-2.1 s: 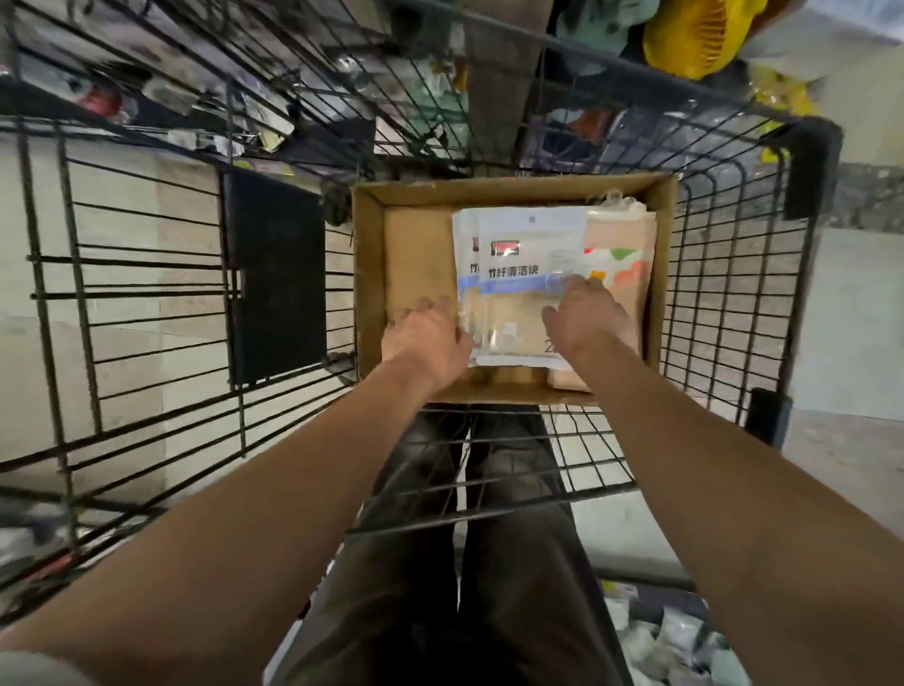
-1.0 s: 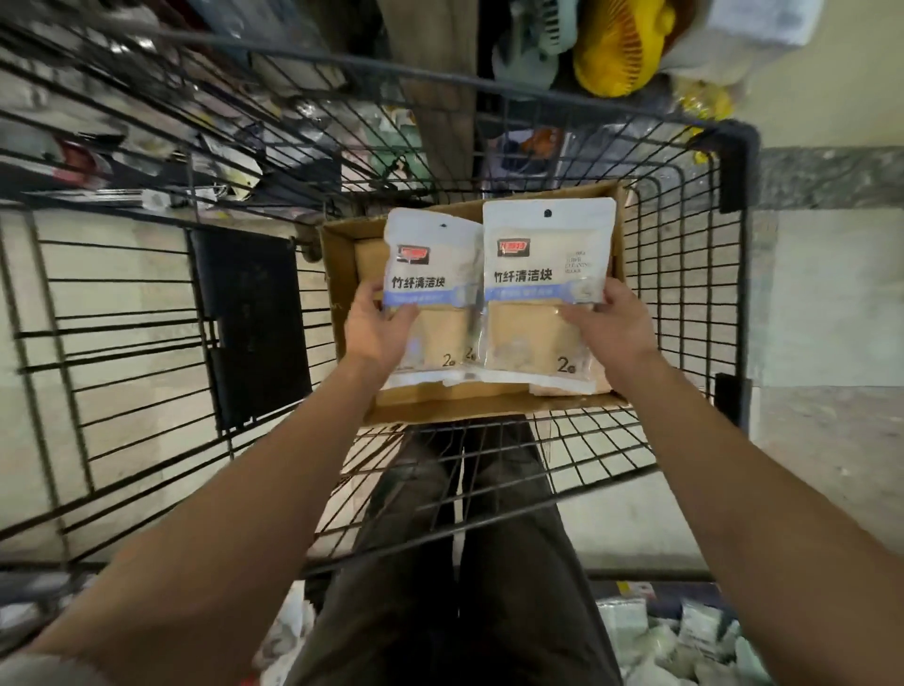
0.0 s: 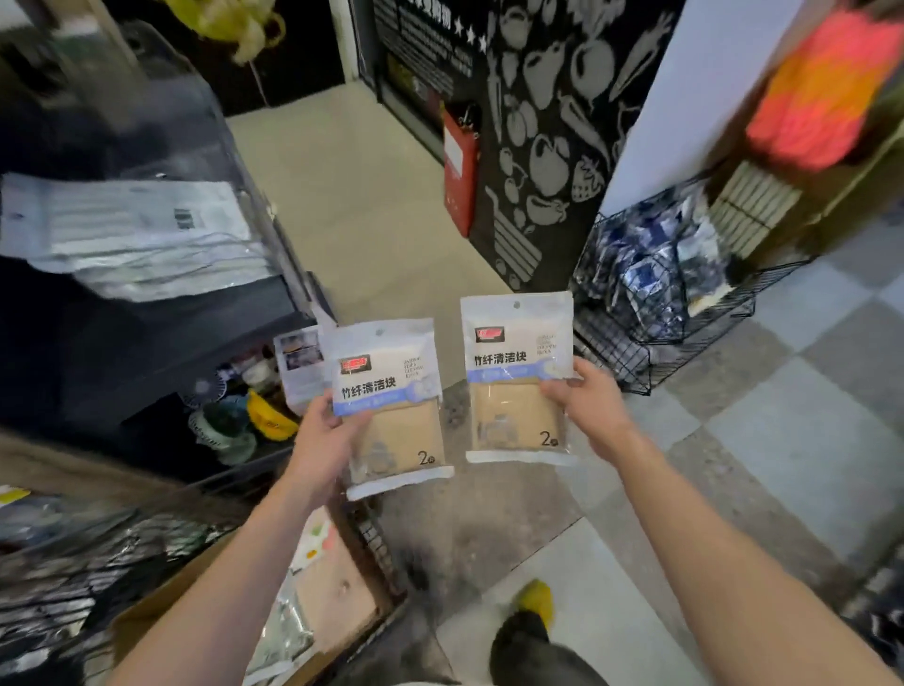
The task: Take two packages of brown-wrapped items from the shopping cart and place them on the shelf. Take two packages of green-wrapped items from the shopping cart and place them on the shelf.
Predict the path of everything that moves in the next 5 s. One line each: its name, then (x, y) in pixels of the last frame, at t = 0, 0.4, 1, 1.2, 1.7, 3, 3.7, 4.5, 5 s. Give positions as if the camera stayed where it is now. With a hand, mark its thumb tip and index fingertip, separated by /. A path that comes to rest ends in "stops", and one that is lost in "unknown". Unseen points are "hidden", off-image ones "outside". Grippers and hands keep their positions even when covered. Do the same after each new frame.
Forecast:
brown cleaning sponge pack: (518, 378) (576, 247) (441, 87) (396, 75) (266, 62) (149, 135) (157, 139) hidden hidden
brown cleaning sponge pack: (390, 406) (444, 270) (350, 128) (314, 114) (238, 86) (157, 88) (151, 105) (162, 144) (155, 105)
left hand: (368, 413)/(354, 394) (430, 273)/(418, 259) (339, 130)/(321, 122) (307, 115)/(287, 111) (232, 92)/(213, 98) (169, 112)/(149, 111) (152, 121)/(135, 134) (165, 155)/(146, 183) (165, 104)/(150, 122)
right hand: (542, 388)/(544, 366) (600, 255)/(598, 234) (459, 85)/(454, 72) (414, 74)/(406, 62) (273, 52)/(262, 46) (153, 128)/(130, 133) (149, 131)/(126, 131) (142, 134)/(135, 141) (160, 111)/(129, 119)

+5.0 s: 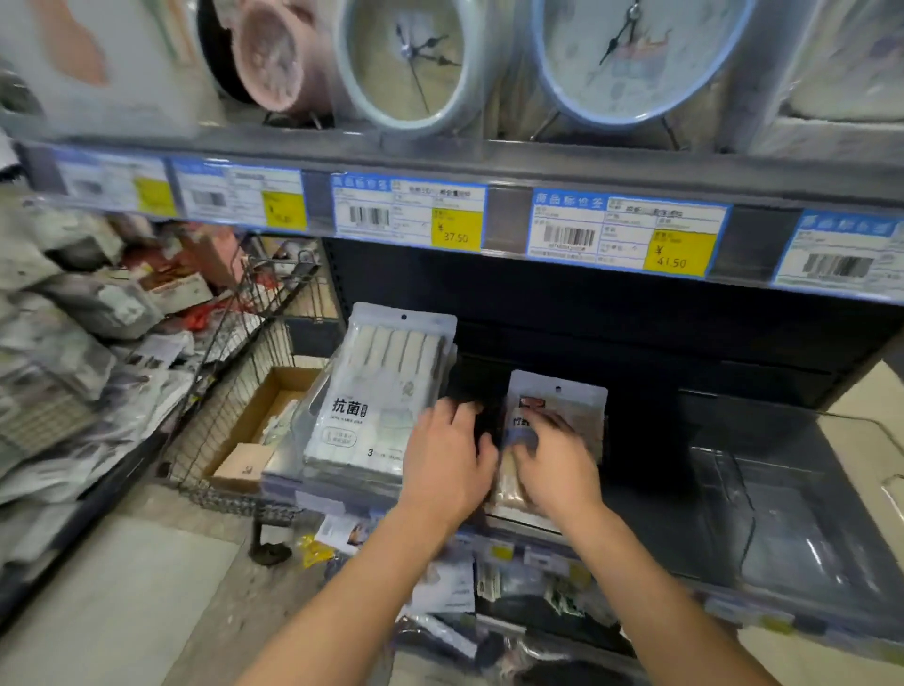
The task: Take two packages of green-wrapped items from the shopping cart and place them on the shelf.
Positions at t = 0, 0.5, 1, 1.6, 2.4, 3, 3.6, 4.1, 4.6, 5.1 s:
green cleaning sponge pack: hidden (301, 424) (301, 424) (301, 424) (301, 424) (301, 424) (301, 424) (305, 423) (285, 441) (284, 447)
green cleaning sponge pack: hidden hidden hidden hidden hidden hidden hidden (267, 416) (298, 428) (297, 434)
left hand: (484, 435)/(474, 416) (64, 651)/(58, 610) outside outside (129, 326)/(146, 324) (229, 336)/(241, 336) (280, 380)/(292, 381) (295, 395)/(305, 394) (290, 429)/(313, 421) (289, 431)/(307, 426)
right hand: (521, 442)/(517, 410) (153, 578)/(146, 529) outside outside (158, 355)/(175, 354) (235, 381)/(245, 390) (290, 414)/(288, 433) (293, 422)/(297, 436) (273, 446)/(281, 456) (270, 452)/(278, 462)

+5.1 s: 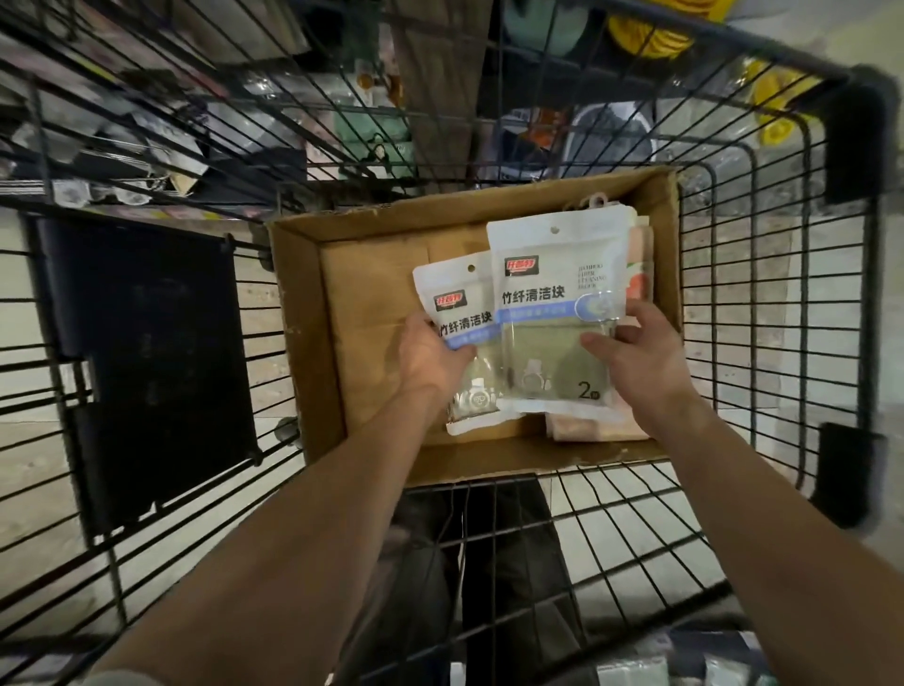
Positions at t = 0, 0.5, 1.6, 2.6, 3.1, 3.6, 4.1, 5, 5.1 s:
green cleaning sponge pack: (557, 313) (573, 334) hidden hidden hidden hidden hidden hidden hidden
green cleaning sponge pack: (469, 339) (424, 340) hidden hidden hidden hidden hidden hidden hidden
left hand: (469, 358)/(443, 327) (412, 346)/(381, 302) unknown
right hand: (582, 335)/(597, 304) (610, 364)/(622, 332) unknown

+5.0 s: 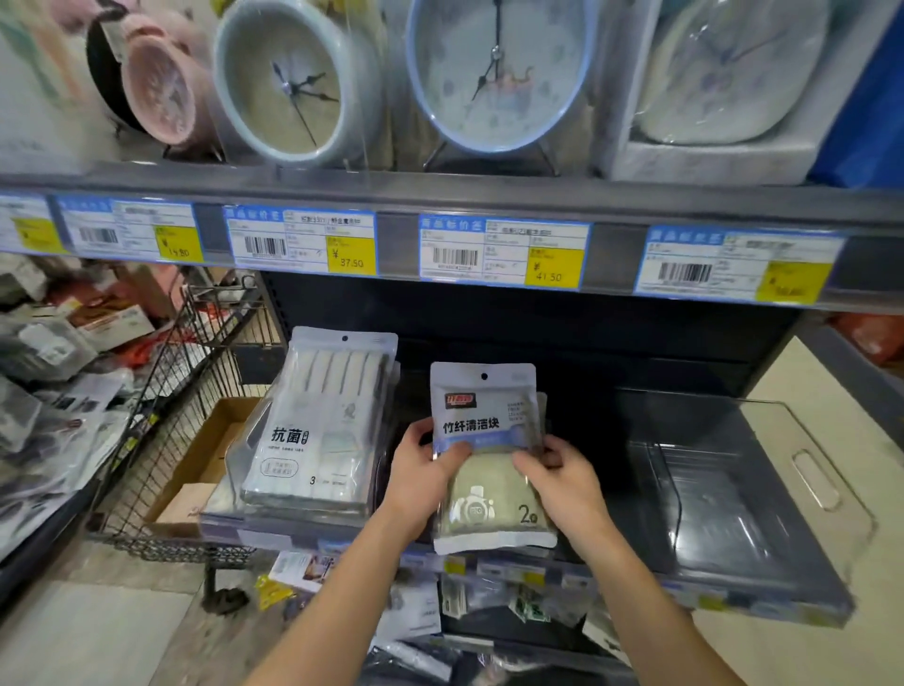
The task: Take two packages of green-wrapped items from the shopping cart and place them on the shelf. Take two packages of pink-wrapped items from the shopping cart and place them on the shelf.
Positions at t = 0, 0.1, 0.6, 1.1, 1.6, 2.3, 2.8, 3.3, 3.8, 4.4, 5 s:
green cleaning sponge pack: (489, 457) (492, 456) (497, 454) (497, 453) (504, 446) hidden hidden hidden hidden hidden hidden
left hand: (468, 446)/(441, 424) (470, 444)/(443, 424) (479, 435)/(460, 427) (475, 429)/(440, 412) (363, 446)/(347, 420) outside outside outside outside (131, 360)/(149, 358) (183, 402)/(204, 405)
right hand: (517, 451)/(532, 439) (519, 456)/(534, 438) (522, 453)/(535, 437) (527, 451)/(551, 436) (434, 440)/(443, 398) outside outside outside (11, 380)/(41, 370) (148, 410)/(168, 417) (153, 452)/(166, 465)

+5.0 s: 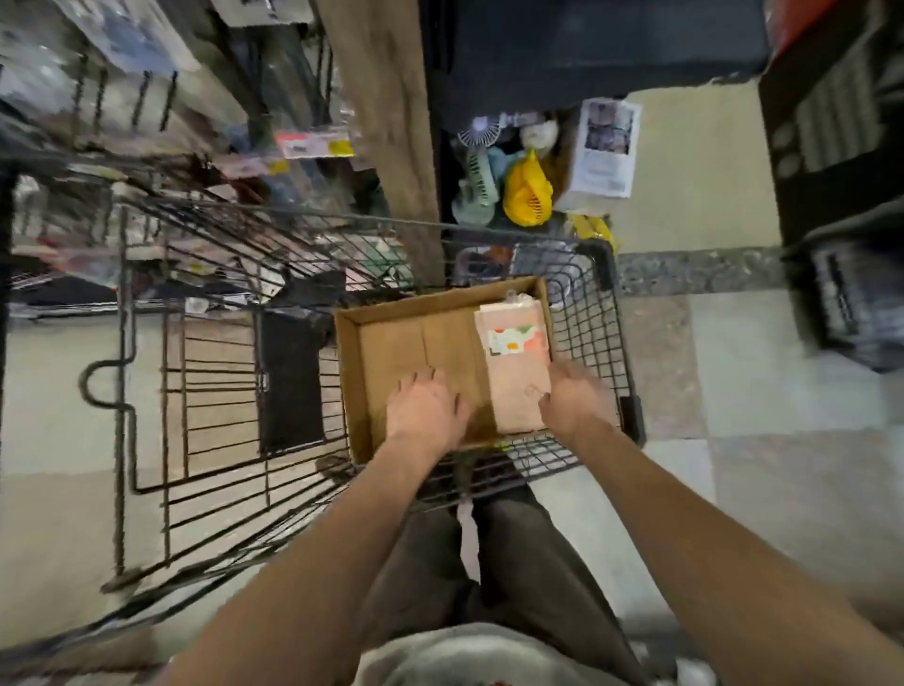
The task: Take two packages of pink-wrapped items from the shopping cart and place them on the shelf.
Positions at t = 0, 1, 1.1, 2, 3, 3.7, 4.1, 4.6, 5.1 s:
pink socks with label band: (516, 364) (518, 360) (518, 359) (430, 352) (426, 362) (423, 351) (466, 324) outside outside
lavender-blue socks with label band: hidden hidden hidden (512, 368) (504, 371) (504, 356) (596, 345) outside outside
left hand: (461, 393)/(443, 378) (509, 344)/(486, 345) (508, 344)/(487, 344) (420, 352)/(403, 346) (417, 367)/(402, 361) (411, 356)/(398, 345) (438, 318)/(425, 298) outside outside
right hand: (546, 393)/(551, 372) (549, 377)/(550, 343) (549, 374)/(549, 342) (516, 356)/(530, 334) (498, 358)/(533, 337) (512, 353)/(520, 339) (616, 333)/(632, 312) outside outside

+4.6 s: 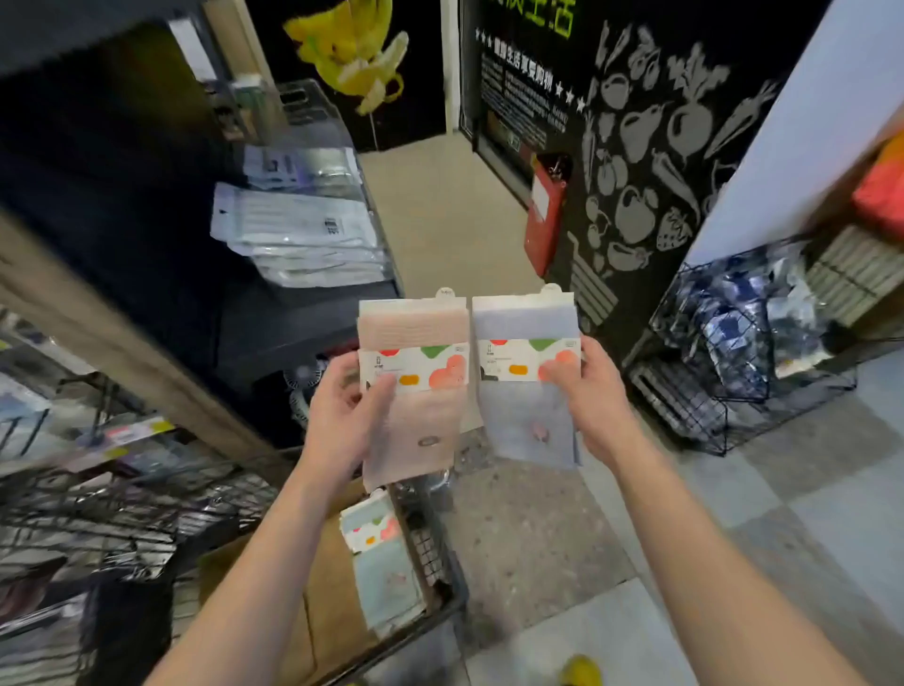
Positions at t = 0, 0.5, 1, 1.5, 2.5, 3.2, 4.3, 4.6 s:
pink socks with label band: (414, 386) (553, 252) (491, 134) (434, 87) (328, 83) (324, 57) (309, 70) (295, 85)
lavender-blue socks with label band: (527, 376) (655, 243) (566, 123) (483, 72) (323, 70) (302, 103) (298, 124) (320, 101)
left hand: (390, 374)/(377, 358) (536, 228)/(510, 215) (476, 121)/(457, 112) (421, 76)/(404, 70) (314, 67)/(294, 78) (318, 47)/(305, 50) (302, 60)/(286, 67) (287, 59)/(274, 66)
right hand: (544, 371)/(548, 345) (678, 222)/(686, 194) (581, 102)/(579, 86) (490, 61)/(486, 48) (316, 59)/(309, 54) (280, 91)/(271, 89) (277, 109)/(264, 112) (274, 75)/(269, 84)

